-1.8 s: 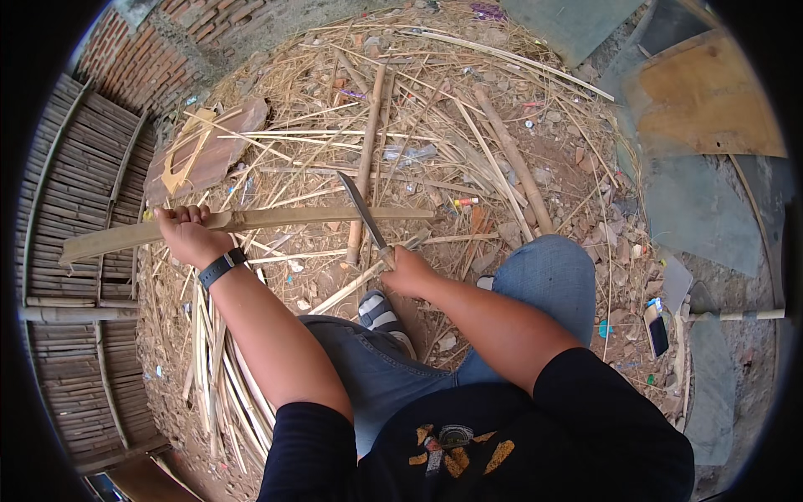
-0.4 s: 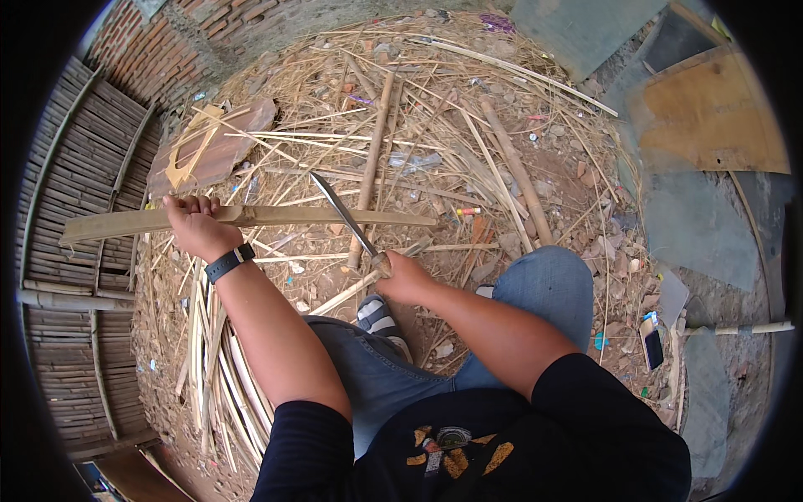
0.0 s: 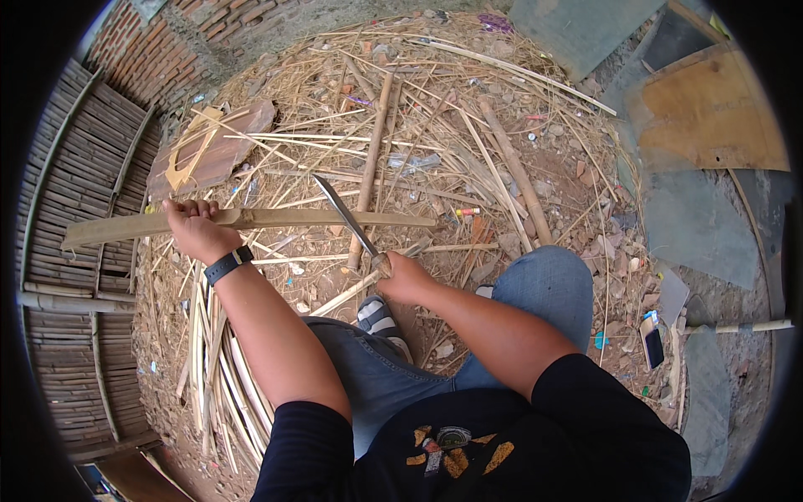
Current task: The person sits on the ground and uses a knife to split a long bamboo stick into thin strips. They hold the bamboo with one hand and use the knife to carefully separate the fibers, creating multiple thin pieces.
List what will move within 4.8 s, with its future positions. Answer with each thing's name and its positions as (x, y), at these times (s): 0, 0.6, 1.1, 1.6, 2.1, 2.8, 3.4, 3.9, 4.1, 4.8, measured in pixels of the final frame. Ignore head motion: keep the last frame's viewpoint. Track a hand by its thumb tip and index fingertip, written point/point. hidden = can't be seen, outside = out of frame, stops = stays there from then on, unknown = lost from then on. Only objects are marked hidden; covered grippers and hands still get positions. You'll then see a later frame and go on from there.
long knife with wooden handle: (353, 225) (363, 225) (372, 224) (369, 223) (356, 223) (351, 221) (354, 222) (344, 224) (351, 223) (351, 222)

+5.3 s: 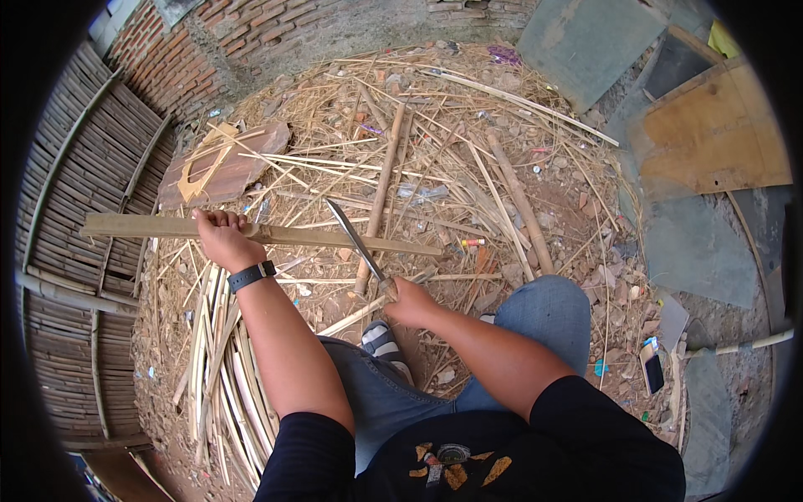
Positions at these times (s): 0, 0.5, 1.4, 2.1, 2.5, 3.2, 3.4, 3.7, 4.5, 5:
long knife with wooden handle: (360, 248) (373, 249) (390, 253) (359, 250) (363, 248) (353, 247) (364, 247) stops
right hand: (388, 307)/(392, 287) (392, 306)/(400, 291) (395, 309)/(407, 296) (393, 303)/(397, 287) stops

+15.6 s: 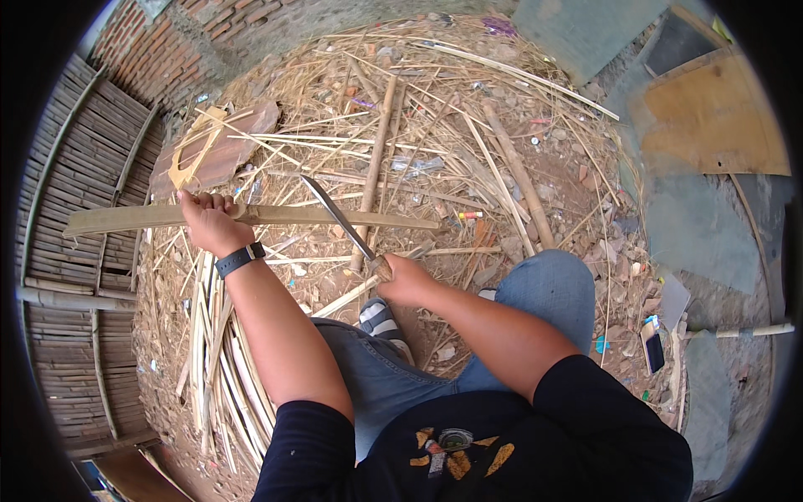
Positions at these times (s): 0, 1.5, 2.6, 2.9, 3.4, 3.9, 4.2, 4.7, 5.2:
long knife with wooden handle: (348, 227) (358, 226) (367, 228) (367, 228) (372, 226) stops
right hand: (383, 288)/(384, 269) (381, 283)/(391, 271) (380, 289)/(387, 273) (381, 289)/(388, 268) (385, 288)/(394, 256) stops

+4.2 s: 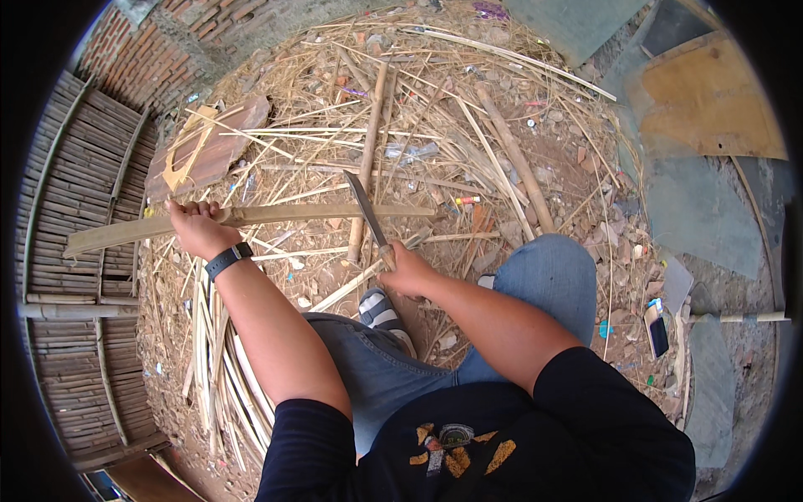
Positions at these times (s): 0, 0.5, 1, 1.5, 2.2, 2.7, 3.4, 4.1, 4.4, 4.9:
long knife with wooden handle: (371, 220) (372, 219) (371, 220) (374, 222) (361, 220) (348, 219) (357, 217) stops

